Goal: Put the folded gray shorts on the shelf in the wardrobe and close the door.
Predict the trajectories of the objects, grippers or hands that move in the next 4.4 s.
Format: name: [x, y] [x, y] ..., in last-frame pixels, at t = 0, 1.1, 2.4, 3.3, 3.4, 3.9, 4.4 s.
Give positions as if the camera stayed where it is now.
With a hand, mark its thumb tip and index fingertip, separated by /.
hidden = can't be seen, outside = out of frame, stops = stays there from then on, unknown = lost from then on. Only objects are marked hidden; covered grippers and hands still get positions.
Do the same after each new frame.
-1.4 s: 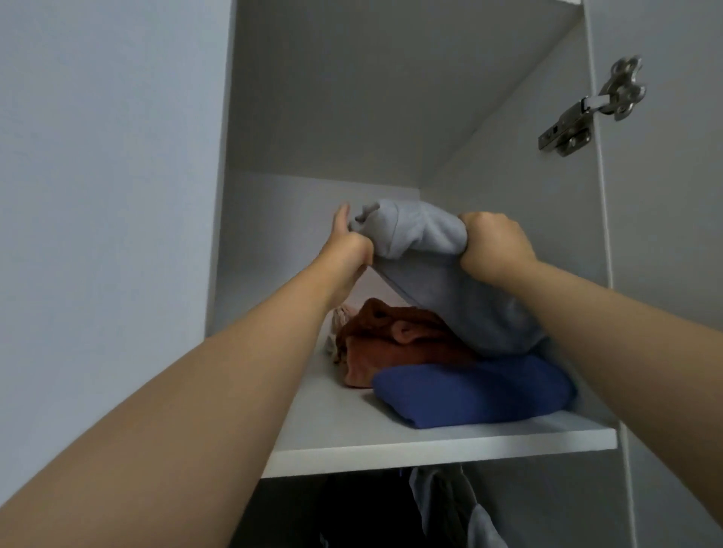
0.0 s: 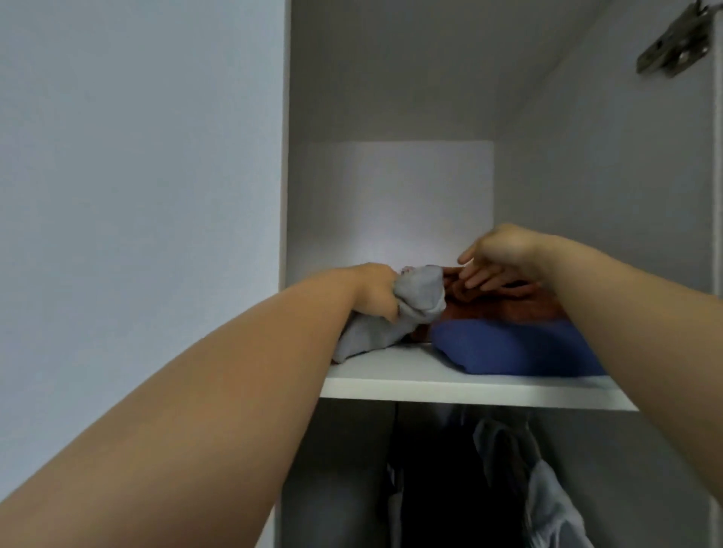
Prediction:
folded gray shorts: [395, 313] [386, 307] [375, 297] [343, 336] stops
left hand: [395, 320]/[397, 305] [375, 324]/[371, 313] [396, 321]/[384, 312] outside/[463, 451] outside/[513, 490] unknown
right hand: [468, 260]/[457, 269] [421, 270]/[429, 278] [419, 283]/[426, 287] [631, 546]/[631, 447] outside unknown

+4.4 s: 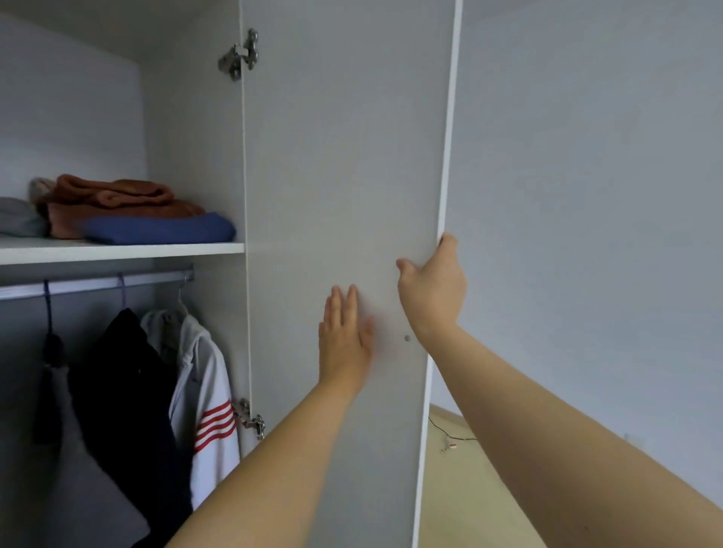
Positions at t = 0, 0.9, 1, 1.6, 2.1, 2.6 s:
white wardrobe door: [345, 271] [207, 336] [192, 335] [165, 314] [144, 308] [132, 318]
left hand: [364, 315]/[348, 285] [92, 427]/[138, 432] [19, 442]/[87, 443] outside outside outside
right hand: [408, 258]/[430, 243] [40, 344]/[96, 223] [5, 343]/[61, 225] outside outside outside

